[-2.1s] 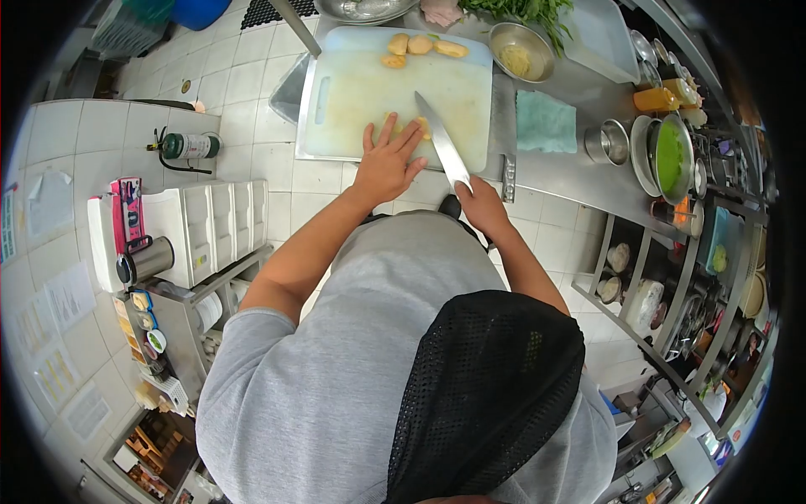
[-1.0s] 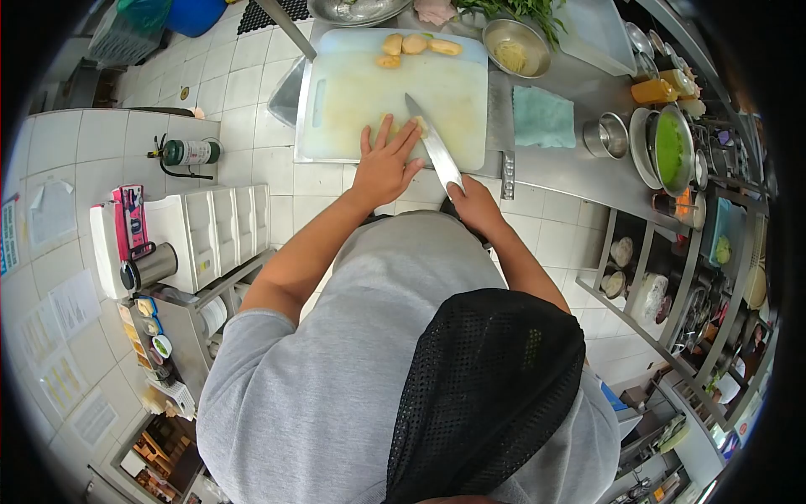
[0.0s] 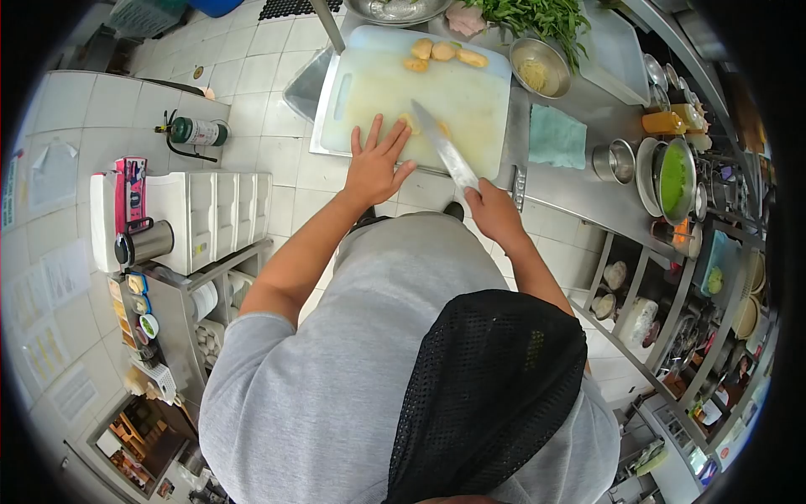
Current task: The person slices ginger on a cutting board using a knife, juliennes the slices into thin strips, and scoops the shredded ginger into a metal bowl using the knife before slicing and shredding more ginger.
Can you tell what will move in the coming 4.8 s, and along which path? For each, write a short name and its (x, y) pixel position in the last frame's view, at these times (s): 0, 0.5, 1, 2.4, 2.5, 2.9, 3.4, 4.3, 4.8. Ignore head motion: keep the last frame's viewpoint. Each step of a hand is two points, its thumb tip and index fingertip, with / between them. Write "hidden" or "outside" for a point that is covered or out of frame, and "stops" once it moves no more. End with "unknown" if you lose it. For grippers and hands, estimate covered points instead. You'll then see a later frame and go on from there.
large kitchen knife: (457, 165) (473, 169) (465, 163) (454, 167) (453, 168) (438, 161) (478, 167) (467, 167) (463, 168)
left hand: (412, 160)/(407, 125) (438, 167)/(435, 132) (442, 168)/(438, 134) unknown
right hand: (467, 186)/(478, 195) (480, 191)/(488, 201) (470, 183)/(478, 193) (461, 190)/(468, 199) (460, 188)/(466, 198) (448, 182)/(458, 190) (485, 189)/(493, 200) (474, 189)/(482, 199) (470, 190)/(477, 198)

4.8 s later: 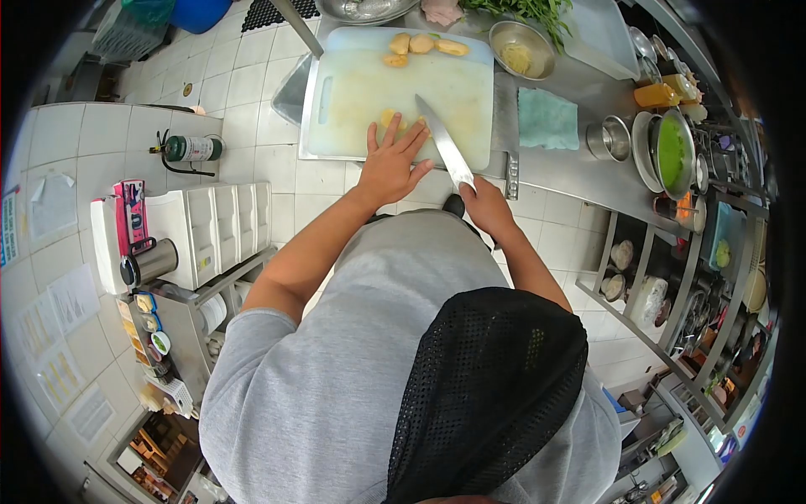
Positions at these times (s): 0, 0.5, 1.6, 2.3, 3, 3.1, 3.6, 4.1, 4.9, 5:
large kitchen knife: (453, 160) (448, 164) (468, 160) (457, 155) (458, 170) (458, 171) (451, 161) (459, 150) (481, 174) (483, 176)
left hand: (431, 160)/(425, 128) (431, 159)/(424, 127) (410, 151)/(403, 114) (432, 159)/(426, 127) (430, 159)/(425, 126) unknown
right hand: (462, 181)/(471, 188) (457, 184)/(464, 193) (477, 183)/(487, 192) (466, 176)/(476, 184) (468, 191)/(475, 202) (467, 192)/(474, 202) (461, 183)/(468, 191) (469, 175)/(480, 186) (489, 198)/(496, 208) (490, 200)/(496, 211)

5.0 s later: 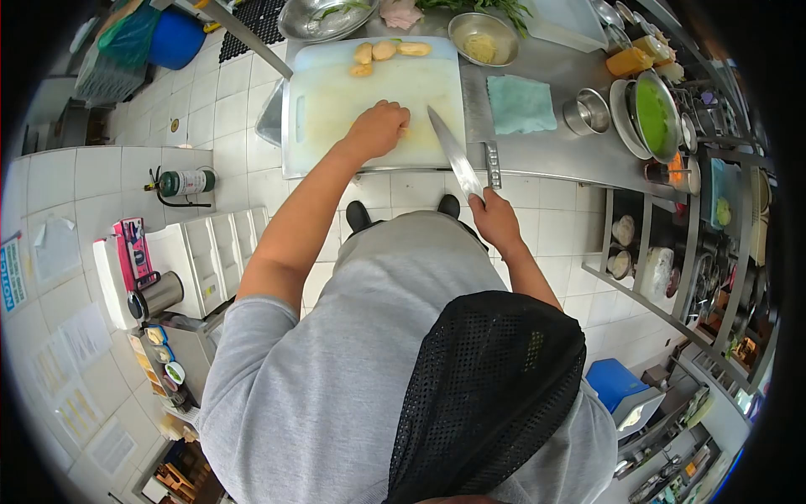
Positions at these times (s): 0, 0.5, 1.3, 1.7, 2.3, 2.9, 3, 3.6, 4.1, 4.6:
peeled ginger piece: (404, 130) (419, 135) (424, 132) (424, 135) (422, 133) (423, 132) (423, 132) (422, 133) stops
left hand: (398, 129)/(400, 124) (414, 136)/(418, 129) (427, 152)/(426, 132) (423, 159)/(424, 131) stops

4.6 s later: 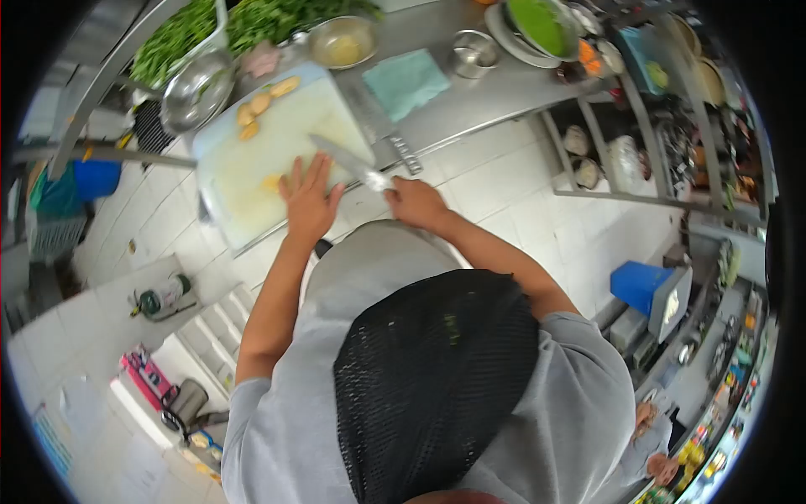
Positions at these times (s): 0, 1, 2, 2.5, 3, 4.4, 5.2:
large kitchen knife: (365, 174) (367, 173) (364, 176) (336, 171) (365, 169) (373, 167) (372, 163)
peeled ginger piece: (326, 164) (324, 161) (316, 159) (272, 172) hidden hidden hidden
pile of thin ginger slices: (273, 184) (273, 184) (273, 184) (273, 184) (273, 184) (273, 184) (325, 161)
left hand: (341, 182)/(326, 154) (341, 184)/(324, 156) (322, 169)/(305, 146) (273, 161)/(277, 172) (268, 181)/(259, 186) (178, 190)/(166, 196) (339, 175)/(328, 149)
right hand: (388, 191)/(396, 191) (388, 189)/(401, 191) (384, 191)/(396, 195) (363, 191)/(379, 190) (382, 187)/(395, 190) (394, 185)/(408, 189) (393, 188)/(402, 184)

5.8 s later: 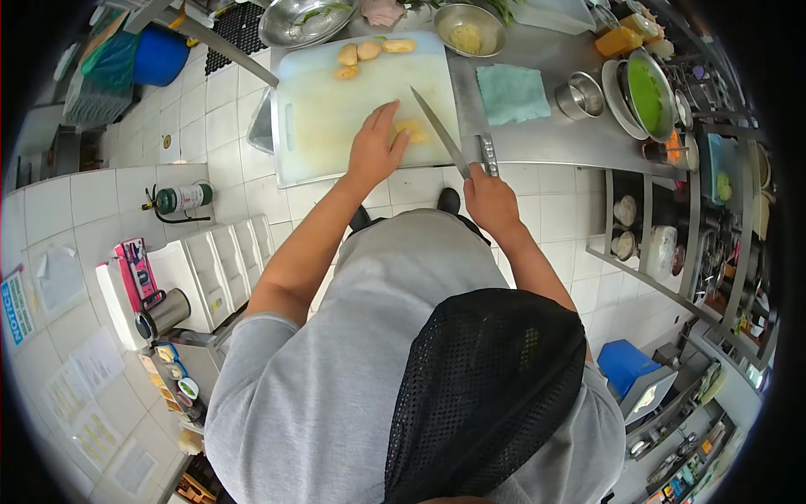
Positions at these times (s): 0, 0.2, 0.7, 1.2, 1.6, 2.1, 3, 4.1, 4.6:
large kitchen knife: (453, 150) (442, 143) (438, 141) (447, 157) (444, 155) (438, 146) (443, 155) (443, 153) (435, 145)
left hand: (411, 132)/(405, 104) (418, 134)/(419, 125) (416, 136)/(418, 126) (416, 135)/(417, 122) stops
right hand: (469, 180)/(475, 176) (462, 173)/(467, 166) (463, 174)/(464, 166) (468, 191)/(473, 180) (467, 192)/(470, 183) (462, 177)/(462, 168) (469, 187)/(469, 174) (468, 187)/(468, 175) (460, 178)/(460, 166)

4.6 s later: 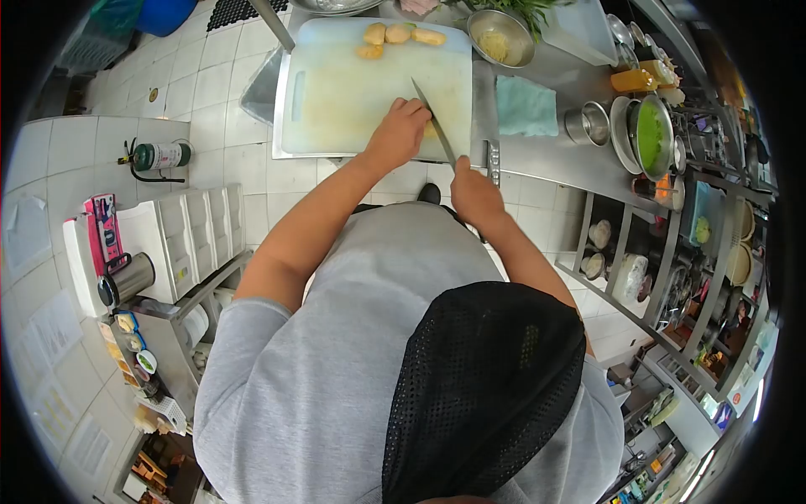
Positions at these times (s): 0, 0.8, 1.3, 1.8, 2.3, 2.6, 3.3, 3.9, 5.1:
right hand: (465, 180)/(466, 168) (466, 179)/(467, 170) (462, 186)/(464, 175) (463, 179)/(466, 164) (461, 183)/(462, 176) (462, 184)/(463, 177) (460, 185)/(460, 180) (459, 177)/(460, 170) (451, 170)/(452, 164)

